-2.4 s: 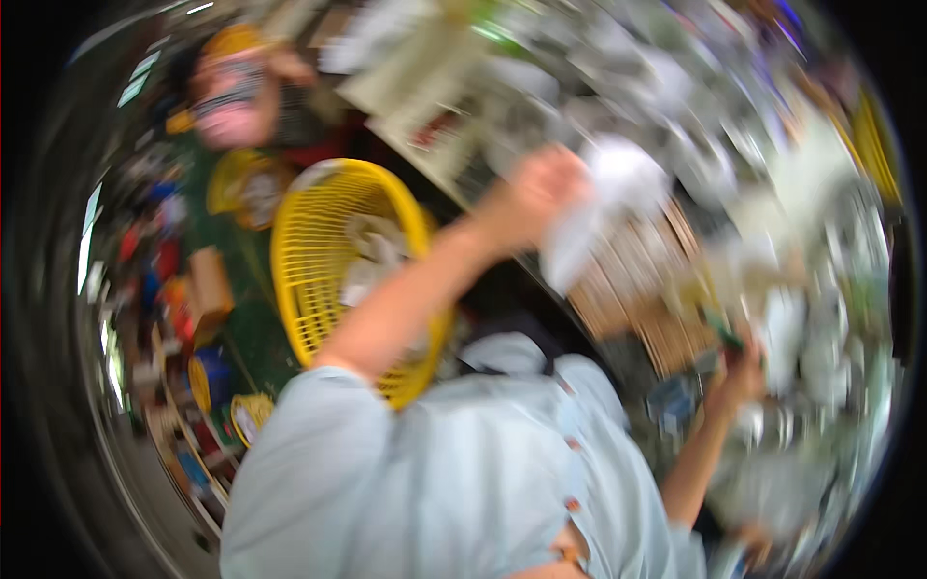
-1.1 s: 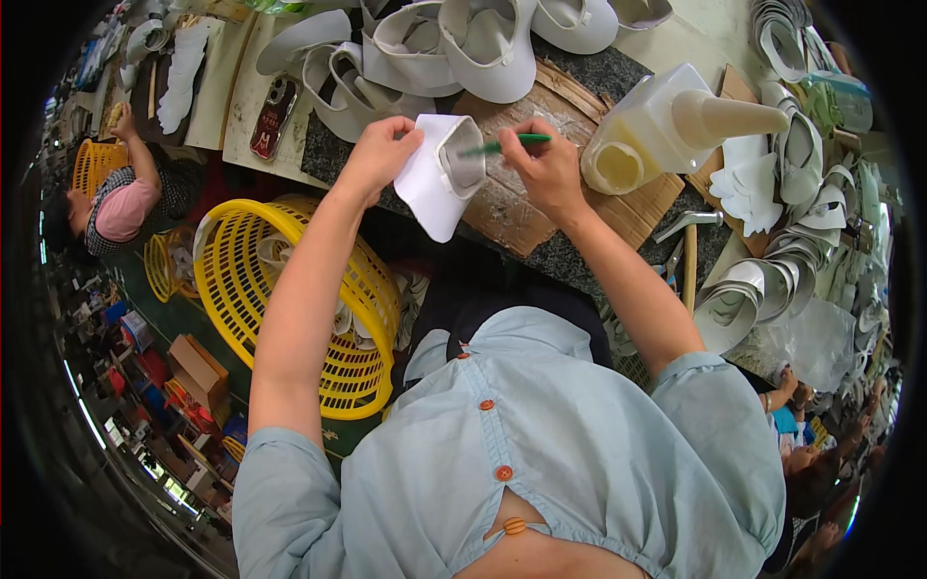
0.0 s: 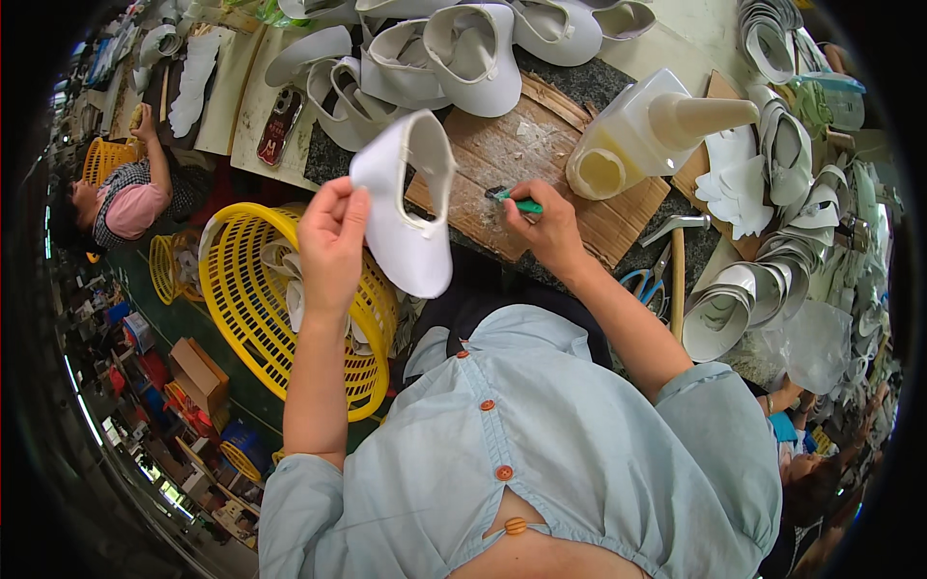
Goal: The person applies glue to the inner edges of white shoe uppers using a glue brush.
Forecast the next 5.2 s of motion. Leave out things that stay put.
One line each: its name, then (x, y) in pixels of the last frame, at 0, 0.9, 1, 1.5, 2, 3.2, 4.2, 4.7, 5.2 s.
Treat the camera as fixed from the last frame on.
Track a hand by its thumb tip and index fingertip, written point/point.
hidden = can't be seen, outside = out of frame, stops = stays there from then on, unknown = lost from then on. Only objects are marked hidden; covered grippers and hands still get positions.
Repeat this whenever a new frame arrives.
green glue brush: (516, 201) (568, 205) (584, 210) (597, 229) (659, 211) (460, 202) (529, 171) (487, 235) (584, 224)
white shoe upper: (406, 200) (428, 172) (426, 169) (453, 194) (441, 169) (433, 193) (478, 187) (468, 182) (455, 173)
left hand: (371, 193)/(375, 186) (400, 188)/(385, 176) (394, 178)/(376, 158) (418, 198)/(399, 184) (406, 180)/(390, 157) (411, 226)/(403, 209) (435, 221)/(434, 179) (418, 217)/(419, 175) (407, 206)/(407, 166)
right hand: (509, 205)/(519, 198) (551, 203)/(556, 201) (566, 205)/(573, 206) (583, 221)/(591, 224) (666, 212)/(662, 207) (468, 189)/(466, 185) (535, 177)/(540, 158) (515, 252)/(509, 232) (589, 236)/(588, 210)

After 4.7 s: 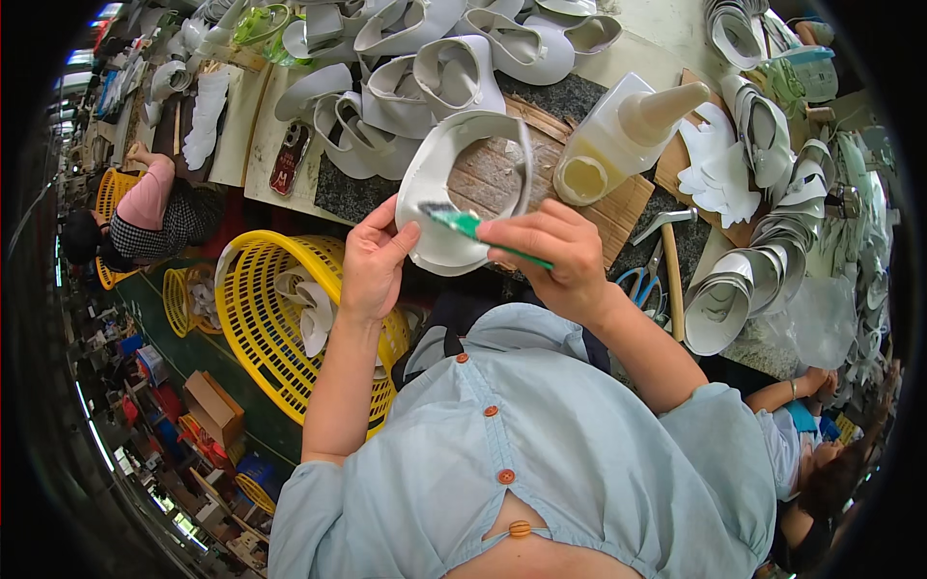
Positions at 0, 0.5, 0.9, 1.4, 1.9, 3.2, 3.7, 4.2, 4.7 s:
green glue brush: (478, 232) (562, 214) (609, 197) (528, 185) (461, 203) (397, 177) (428, 165) (537, 160) (559, 95)
white shoe upper: (462, 193) (450, 186) (454, 182) (478, 185) (434, 198) (294, 284) (274, 269) hidden hidden
white shoe upper: (410, 23) (410, 23) (410, 23) (410, 23) (410, 23) (410, 23) (410, 23) (428, 28) (370, 66)
left hand: (419, 225)/(419, 190) (410, 217)/(409, 183) (410, 215)/(405, 182) (424, 211)/(431, 180) (397, 226)/(406, 194) (308, 298)/(298, 285) (274, 260)/(268, 263) (409, 27)/(401, 13) (337, 49)/(352, 45)
right hand: (504, 246)/(497, 227) (568, 225)/(564, 201) (608, 204)/(608, 194) (565, 160)/(549, 163) (471, 209)/(471, 204) (385, 144)/(400, 158) (434, 136)/(438, 150) (565, 141)/(554, 155) (602, 75)/(584, 88)

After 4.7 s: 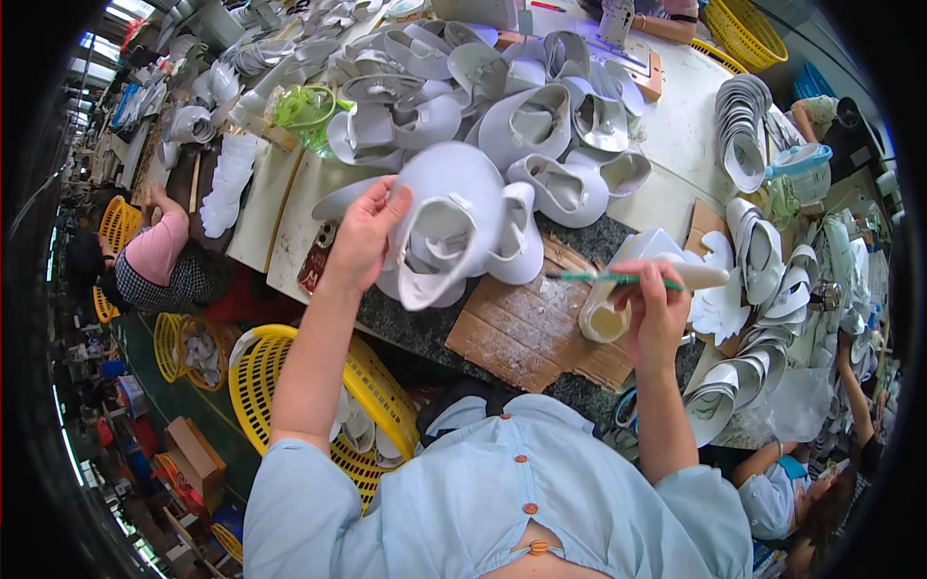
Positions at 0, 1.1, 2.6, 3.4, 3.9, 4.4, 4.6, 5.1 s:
green glue brush: (611, 278) (629, 334) (561, 387) (598, 335) (632, 360) (625, 369) (655, 337) (642, 335)
white shoe upper: (443, 221) (507, 372) (522, 324) (540, 325) (557, 330) (551, 304) (546, 312) (536, 308)
left hand: (406, 189)/(416, 181) (464, 332)/(476, 310) (440, 295)/(512, 279) (500, 316)/(517, 290) (531, 326)/(540, 286) (530, 313)/(534, 267) (497, 307)/(517, 280) (496, 302)/(519, 283)
right hand: (650, 266)/(631, 272) (666, 312)/(646, 317) (566, 405)/(569, 386) (611, 346)/(605, 329) (650, 373)/(647, 367) (644, 378)/(644, 376) (663, 335)/(658, 338) (673, 325)/(653, 329)

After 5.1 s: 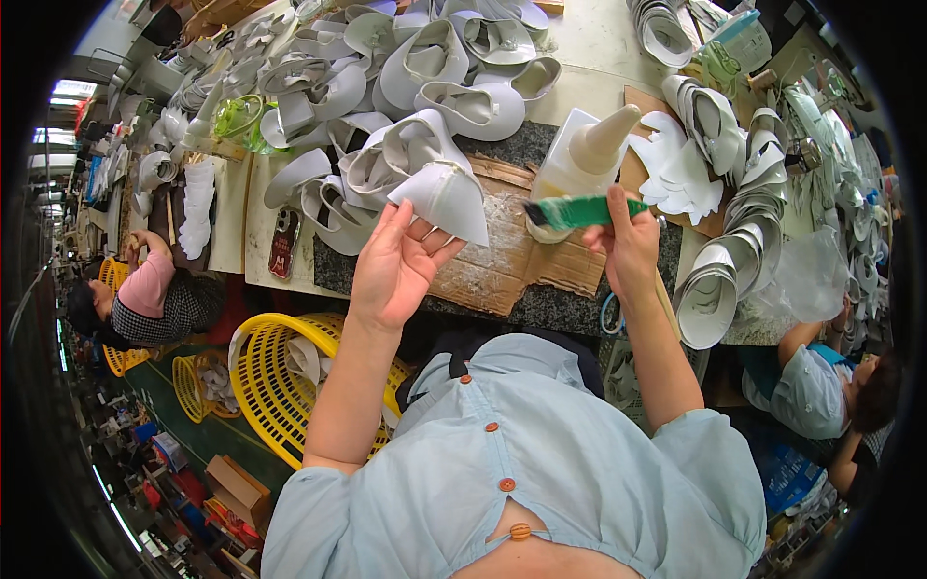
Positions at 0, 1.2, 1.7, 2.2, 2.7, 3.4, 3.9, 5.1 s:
green glue brush: (582, 211) (502, 168) (503, 175) (524, 205) (511, 206) (498, 245) (567, 223) (466, 274)
white shoe upper: (442, 200) (426, 189) (421, 160) (406, 176) (405, 191) (406, 209) (404, 304) (431, 293)
left hand: (401, 204)/(425, 185) (440, 244)/(423, 157) (368, 183)/(381, 146) (349, 190)/(359, 157) (358, 203)/(363, 173) (354, 222)/(360, 191) (381, 271)/(395, 266) (415, 261)/(420, 269)
right hand: (612, 191)/(594, 204) (530, 175)/(518, 155) (514, 171)/(510, 164) (551, 189)/(545, 190) (541, 181)/(527, 190) (523, 233)/(523, 228) (576, 218)/(574, 216) (466, 254)/(473, 258)

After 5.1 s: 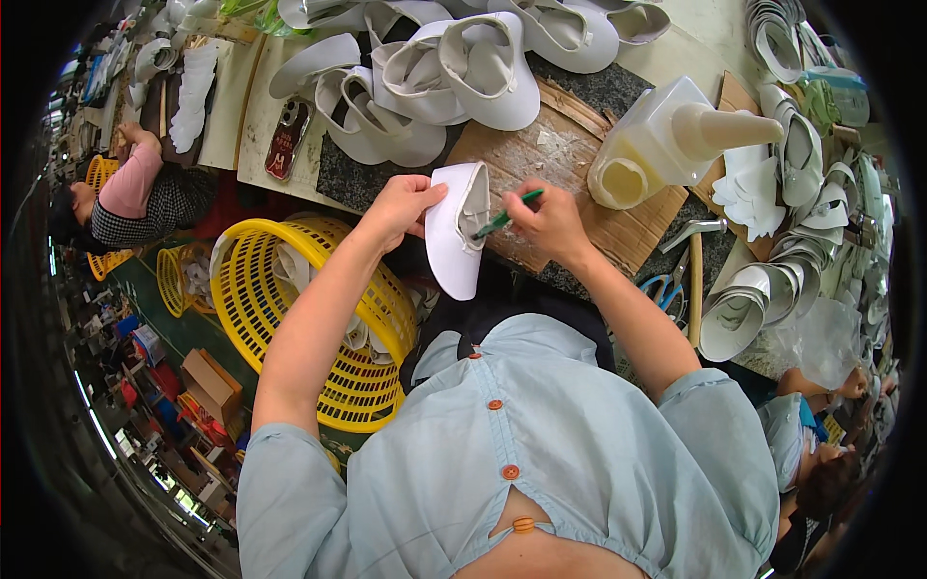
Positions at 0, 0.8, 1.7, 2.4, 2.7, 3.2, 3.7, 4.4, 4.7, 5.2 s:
green glue brush: (505, 216) (591, 183) (578, 188) (539, 202) (648, 211) (680, 215) (500, 168) (477, 241) (486, 235) (579, 133)
white shoe upper: (458, 227) (414, 177) (447, 191) (487, 218) (448, 223) (505, 185) (461, 197) (463, 197) (469, 196) (411, 219)
left hand: (448, 186)/(450, 196) (439, 202)/(452, 180) (415, 211)/(393, 204) (466, 231)/(454, 224) (400, 240)/(389, 223) (458, 206)/(449, 190) (433, 222)/(423, 211) (428, 221)/(423, 208) (429, 216)/(424, 203) (367, 238)/(359, 225)
right hand: (512, 194)/(518, 199) (617, 163)/(606, 177) (604, 163)/(595, 177) (525, 210)/(521, 203) (661, 207)/(647, 202) (710, 213)/(685, 214) (503, 173)/(499, 163) (500, 252)/(484, 239) (503, 226)/(498, 220) (619, 134)/(602, 145)

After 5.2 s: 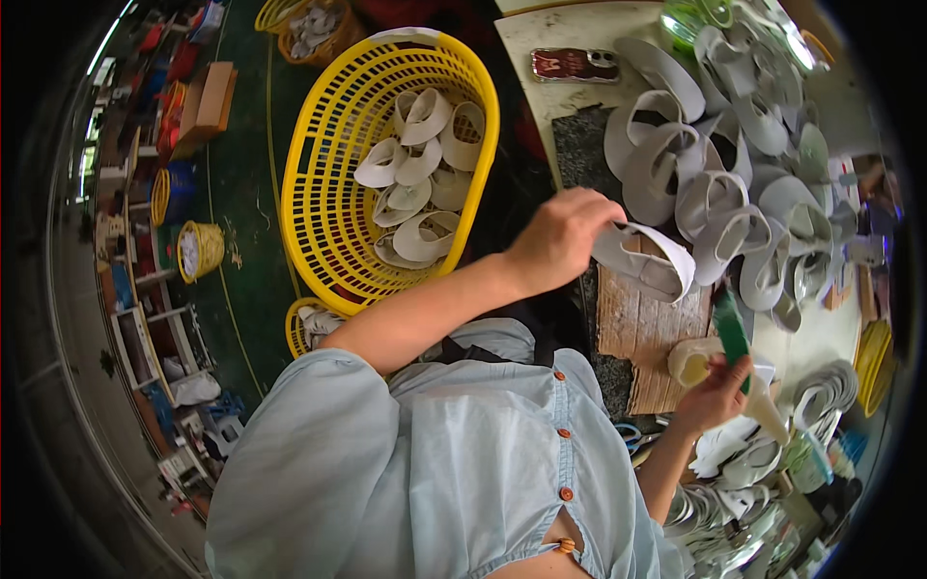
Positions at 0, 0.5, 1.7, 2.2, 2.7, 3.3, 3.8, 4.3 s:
green glue brush: (731, 336) (710, 288) (701, 348) (692, 411) (685, 411) (755, 375) (706, 375) (726, 379)
white shoe upper: (643, 261) (346, 148) hidden hidden hidden hidden hidden hidden
white shoe upper: (729, 240) (729, 240) (729, 240) (724, 236) (711, 280) (710, 306) (727, 289) (744, 292)
left hand: (596, 221)/(611, 212) (327, 149)/(331, 140) (760, 214)/(761, 200) (684, 242)/(718, 237) (708, 256)/(720, 245) (693, 281)/(718, 267) (731, 237)/(729, 273) (752, 261)/(751, 279)
right hand: (745, 363)/(730, 354) (736, 300)/(720, 298) (719, 370)/(709, 355) (698, 425)/(695, 416) (700, 424)/(694, 413) (748, 385)/(750, 369) (689, 394)/(718, 383) (702, 405)/(733, 394)

